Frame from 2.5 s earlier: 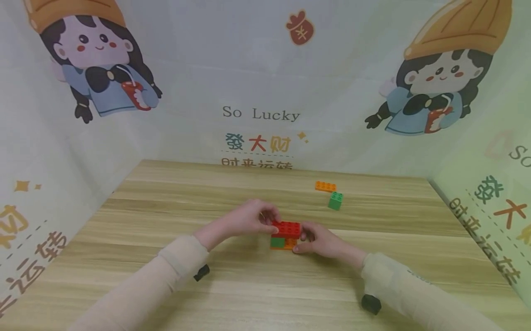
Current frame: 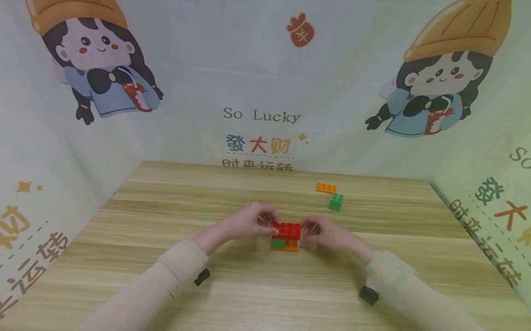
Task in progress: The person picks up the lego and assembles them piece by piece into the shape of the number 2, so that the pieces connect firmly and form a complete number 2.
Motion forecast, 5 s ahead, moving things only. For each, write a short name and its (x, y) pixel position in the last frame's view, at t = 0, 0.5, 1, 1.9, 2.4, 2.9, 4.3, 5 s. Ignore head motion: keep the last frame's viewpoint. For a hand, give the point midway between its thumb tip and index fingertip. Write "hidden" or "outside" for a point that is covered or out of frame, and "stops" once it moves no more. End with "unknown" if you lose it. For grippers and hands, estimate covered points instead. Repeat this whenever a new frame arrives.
green square lego brick: (336, 202) (336, 202) (336, 202) (336, 202) (335, 203) (329, 201) (299, 215) (295, 221)
right hand: (291, 230) (307, 201) (319, 189) (325, 196) (325, 197) (321, 194) (291, 209) (288, 215)

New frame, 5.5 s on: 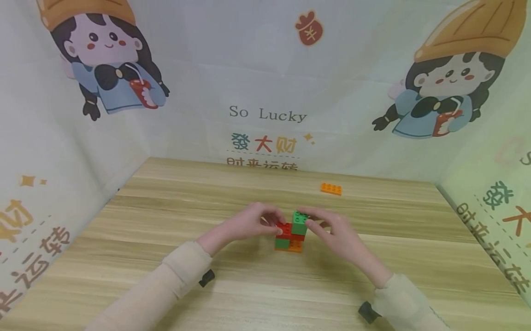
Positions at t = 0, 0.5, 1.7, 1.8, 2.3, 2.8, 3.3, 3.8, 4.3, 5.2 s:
right hand: (292, 213) (292, 213) (291, 214) (291, 214) (292, 215) (291, 216) (291, 215) (291, 215) (291, 215) (306, 184)

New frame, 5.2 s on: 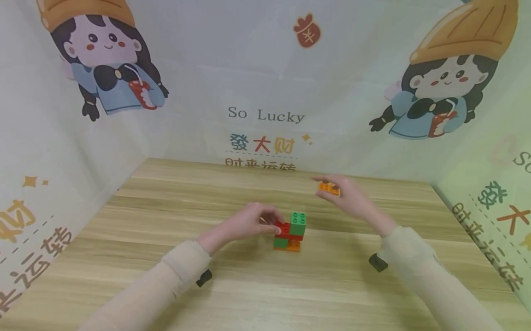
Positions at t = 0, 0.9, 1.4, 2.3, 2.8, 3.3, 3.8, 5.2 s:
flat orange lego plate: (329, 188) (329, 188) (329, 188) (329, 188) (329, 188) (327, 190) (325, 188) (307, 176)
right hand: (304, 184) (318, 176) (319, 180) (318, 184) (318, 188) (317, 189) (316, 186) (301, 179)

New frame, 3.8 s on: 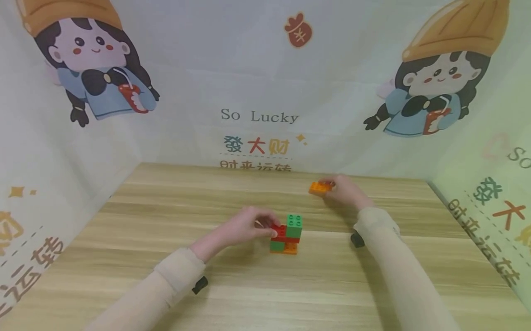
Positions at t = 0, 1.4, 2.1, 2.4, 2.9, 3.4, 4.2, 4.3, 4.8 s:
flat orange lego plate: (320, 188) (302, 179) (295, 193) (291, 200) (289, 208) (287, 215) stops
right hand: (312, 187) (296, 180) (292, 192) (290, 199) (287, 207) (285, 213) stops

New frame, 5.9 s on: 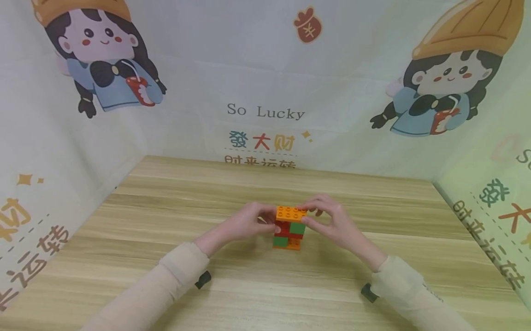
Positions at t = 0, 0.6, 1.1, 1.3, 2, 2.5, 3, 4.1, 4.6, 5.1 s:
red, green and orange lego stack: (288, 237) (288, 238) (288, 237) (288, 237) (287, 233) (288, 231) (288, 228) (289, 223) stops
green square lego brick: (297, 228) (297, 228) (297, 228) (297, 228) (298, 216) (298, 212) (297, 207) stops
flat orange lego plate: (291, 213) (292, 214) (291, 213) (292, 212) (291, 203) (292, 198) stops
left hand: (275, 221) (275, 221) (275, 221) (275, 221) (275, 216) (275, 212) (275, 210) (275, 216) stops
right hand: (291, 212) (291, 211) (291, 210) (291, 209) (288, 206) (288, 207) (288, 203) stops

